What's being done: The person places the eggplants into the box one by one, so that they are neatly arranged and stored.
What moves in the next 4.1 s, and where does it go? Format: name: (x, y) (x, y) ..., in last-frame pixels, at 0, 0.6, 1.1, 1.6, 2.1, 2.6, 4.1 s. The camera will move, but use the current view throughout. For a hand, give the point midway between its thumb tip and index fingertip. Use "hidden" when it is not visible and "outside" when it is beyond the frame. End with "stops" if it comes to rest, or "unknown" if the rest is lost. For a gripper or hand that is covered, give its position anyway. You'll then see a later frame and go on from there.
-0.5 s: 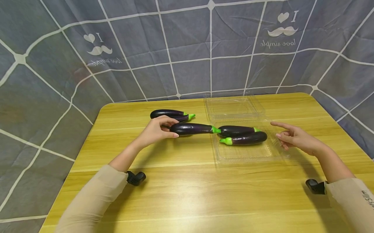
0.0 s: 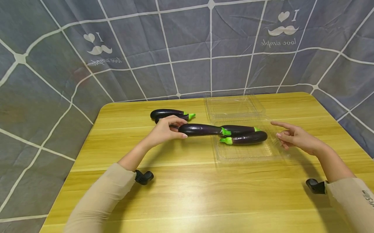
dark purple eggplant with green stem: (203, 130) (213, 133) (221, 135) (232, 138) (242, 142) (250, 145) (248, 145)
left hand: (186, 130) (195, 132) (204, 133) (216, 136) (226, 140) (236, 144) (236, 145)

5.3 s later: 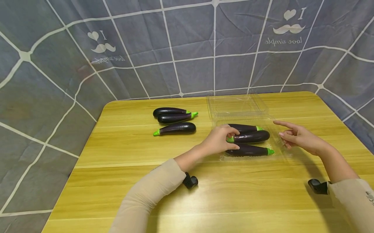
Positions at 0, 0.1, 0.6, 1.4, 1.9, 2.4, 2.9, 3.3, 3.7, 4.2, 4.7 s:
left hand: (238, 142) (236, 140) (217, 131) (175, 124) (163, 127) (161, 130) stops

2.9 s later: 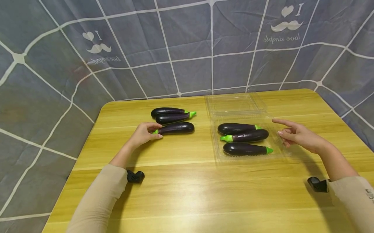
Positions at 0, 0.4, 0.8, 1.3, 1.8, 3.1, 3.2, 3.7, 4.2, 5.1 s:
dark purple eggplant with green stem: (175, 129) (175, 128) (175, 128) (175, 128) (175, 128) (182, 124) (183, 123) (190, 119) (200, 117) (215, 117)
left hand: (160, 132) (160, 131) (160, 132) (160, 131) (160, 130) (166, 126) (167, 126) (174, 122) (183, 120) (198, 120)

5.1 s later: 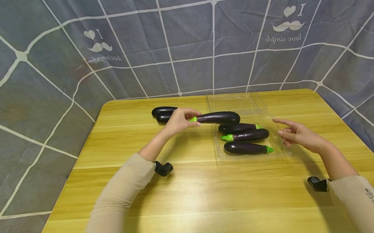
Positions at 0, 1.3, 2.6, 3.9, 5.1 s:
dark purple eggplant with green stem: (217, 118) (239, 124) (247, 124) (251, 123) (250, 128)
left hand: (200, 120) (222, 124) (233, 124) (236, 122) (209, 115)

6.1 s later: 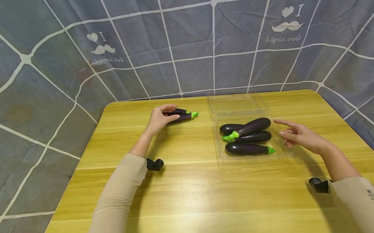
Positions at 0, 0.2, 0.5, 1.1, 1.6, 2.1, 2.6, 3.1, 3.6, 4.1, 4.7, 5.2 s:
left hand: (176, 111) (171, 112) (166, 113) (163, 115) (163, 116) (164, 117) (164, 118) (165, 119) (166, 119) (166, 119) (167, 118) (170, 118)

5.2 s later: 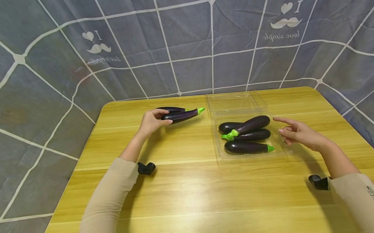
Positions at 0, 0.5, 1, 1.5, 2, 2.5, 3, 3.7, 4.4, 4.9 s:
dark purple eggplant with green stem: (181, 116) (186, 116) (195, 115) (202, 116) (210, 119) (219, 123) (232, 130) (243, 136) (247, 135) (250, 135)
left hand: (168, 117) (173, 116) (181, 116) (188, 116) (196, 118) (205, 121) (216, 128) (229, 134) (236, 136) (238, 137)

